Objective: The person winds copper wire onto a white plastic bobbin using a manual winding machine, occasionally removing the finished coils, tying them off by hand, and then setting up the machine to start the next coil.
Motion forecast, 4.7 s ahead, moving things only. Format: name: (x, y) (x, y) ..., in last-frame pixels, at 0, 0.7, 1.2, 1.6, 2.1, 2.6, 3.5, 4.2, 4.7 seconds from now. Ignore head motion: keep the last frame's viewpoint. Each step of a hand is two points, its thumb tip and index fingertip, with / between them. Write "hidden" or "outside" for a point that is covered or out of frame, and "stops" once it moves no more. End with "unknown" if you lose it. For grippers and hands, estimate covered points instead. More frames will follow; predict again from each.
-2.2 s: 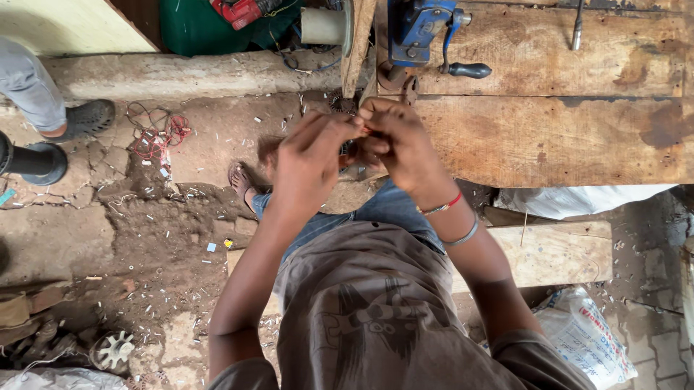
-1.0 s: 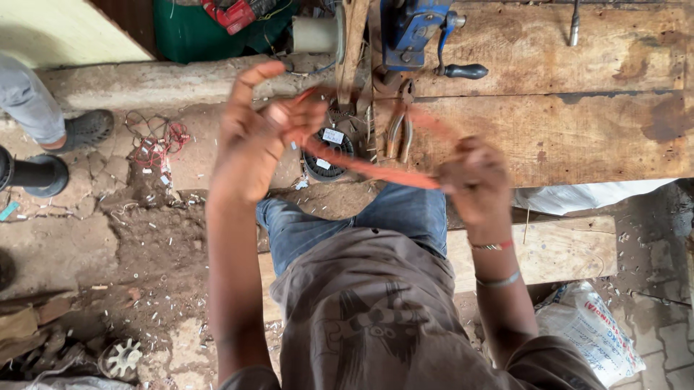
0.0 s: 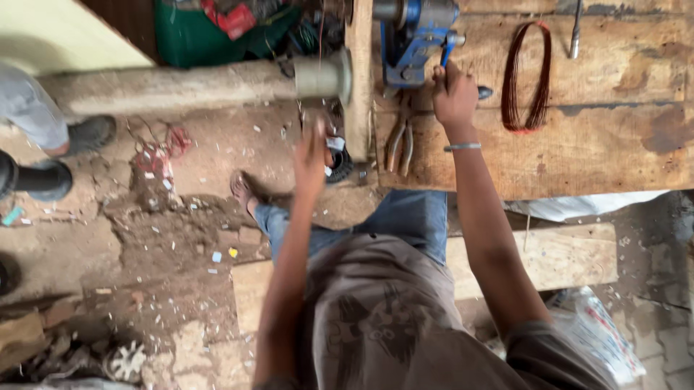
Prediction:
copper wire coil: hidden hidden hidden (324, 40) (326, 48) (325, 32) (328, 21) (321, 48) hidden
blue crank with black handle: (466, 91) (504, 73) (482, 50) (471, 38) (492, 105) outside outside (479, 102) hidden
wooden winding arm with white bobbins: (349, 67) (340, 39) (346, 45) (348, 48) (350, 57) (355, 24) (365, 18) (349, 51) hidden
left hand: (323, 129)/(333, 134) (331, 171)/(340, 184) stops
right hand: (438, 66)/(439, 77) (477, 41)/(478, 55) unknown

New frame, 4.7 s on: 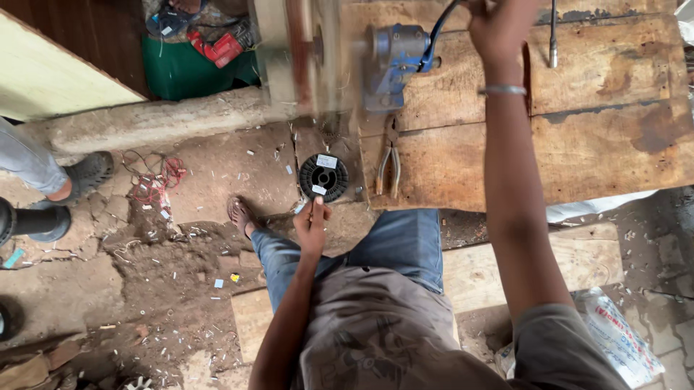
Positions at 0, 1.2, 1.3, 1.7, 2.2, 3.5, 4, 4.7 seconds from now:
copper wire coil: hidden (298, 52) (298, 57) (303, 60) (299, 50) (313, 77) (312, 66) (317, 44)
blue crank with black handle: hidden (445, 27) (440, 59) (489, 111) (443, 28) (456, 118) outside (504, 82)
wooden winding arm with white bobbins: hidden (327, 54) (325, 57) (329, 60) (324, 50) (338, 76) (337, 60) (338, 51)

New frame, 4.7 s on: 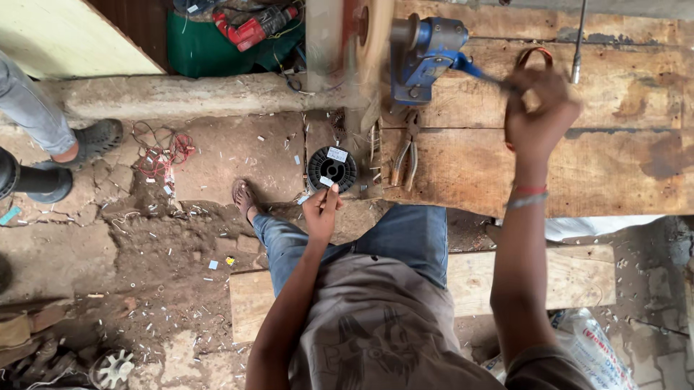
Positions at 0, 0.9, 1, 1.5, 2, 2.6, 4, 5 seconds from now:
copper wire coil: (349, 32) (353, 51) (353, 45) (341, 54) (344, 54) (353, 38) (342, 45) (344, 67)
blue crank with black handle: (526, 89) (510, 113) (530, 74) (464, 74) (540, 57) (467, 106) (534, 6) (466, 102)
wooden winding arm with white bobbins: (369, 41) (364, 52) (363, 37) (361, 53) (359, 42) (367, 51) (367, 36) (378, 86)
left hand: (335, 188)/(339, 203) (337, 187)/(340, 202) (337, 188)/(340, 203) (334, 186)/(336, 202) (336, 186)/(339, 201) (335, 186)/(338, 201) (332, 175)/(343, 196) (332, 136)/(332, 139)
right hand: (519, 77)/(507, 75) (499, 105)/(491, 104) (521, 70)/(514, 62) (450, 71)/(464, 59) (530, 52)/(522, 41) (452, 110)/(457, 106) (529, 10)/outside (433, 118)/(432, 96)

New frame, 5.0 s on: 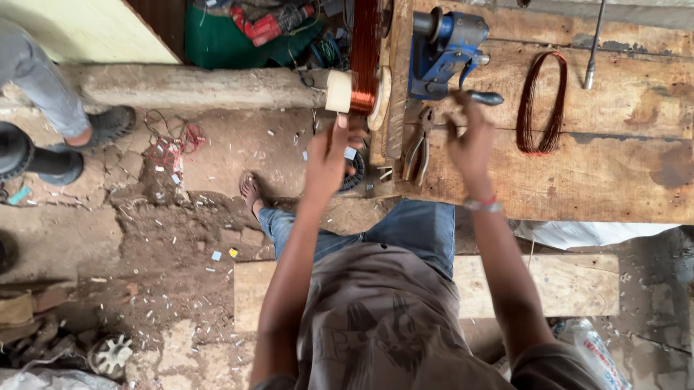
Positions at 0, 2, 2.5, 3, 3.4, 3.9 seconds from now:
copper wire coil: (365, 56) hidden (372, 19) (389, 29) stops

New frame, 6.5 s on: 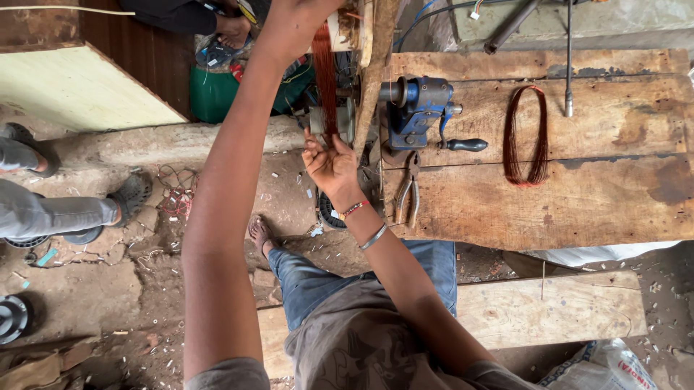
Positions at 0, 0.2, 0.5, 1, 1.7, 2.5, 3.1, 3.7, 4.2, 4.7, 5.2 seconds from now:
copper wire coil: (324, 76) (310, 77) (271, 163) (368, 265) (364, 263) (358, 270) (372, 297) (427, 169) (526, 156) stops
blue crank with black handle: (465, 145) (465, 145) (465, 145) (465, 145) (465, 145) (465, 145) (465, 145) (465, 145) (465, 145) (468, 147) (494, 144)
wooden winding arm with white bobbins: (369, 70) (369, 70) (369, 70) (369, 70) (369, 70) (369, 70) (369, 70) (369, 70) (369, 70) (359, 118) (361, 106)
right hand: (332, 134)/(322, 136) (315, 135)/(308, 131) (335, 175)/(335, 167) (375, 230)/(380, 227) (368, 220)/(373, 225) (380, 222)/(382, 219) (378, 250)/(382, 257) (512, 245)/(512, 243) (478, 189)/(494, 171) (439, 129)/(439, 140) (458, 120)/(466, 141)

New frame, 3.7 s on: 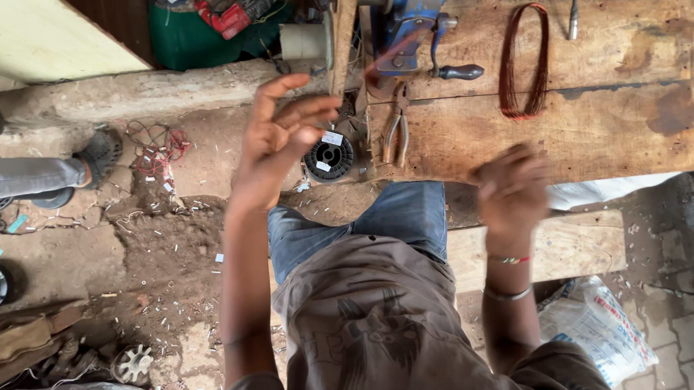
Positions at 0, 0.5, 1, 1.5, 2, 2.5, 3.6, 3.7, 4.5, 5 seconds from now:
copper wire coil: (418, 81) (527, 72) stops
copper wire coil: hidden hidden hidden hidden hidden (319, 4) (325, 12) outside outside (334, 4)
blue crank with black handle: (460, 73) (460, 73) (462, 72) (491, 65) outside (459, 28) outside (462, 17) outside (458, 70)
wooden winding arm with white bobbins: (334, 43) (334, 43) (337, 35) (335, 19) outside (344, 16) outside outside outside (342, 8)
left hand: (311, 127)/(301, 84) (303, 113)/(283, 88) (311, 135)/(326, 148) (323, 163)/(332, 176) (327, 165)/(334, 179) stops
right hand: (510, 168)/(509, 165) (471, 118)/(490, 97) (430, 48)/(430, 65) (451, 36)/(460, 62) outside (441, 31)/(448, 9) outside (443, 18)/(444, 4) outside (445, 75)/(443, 70)

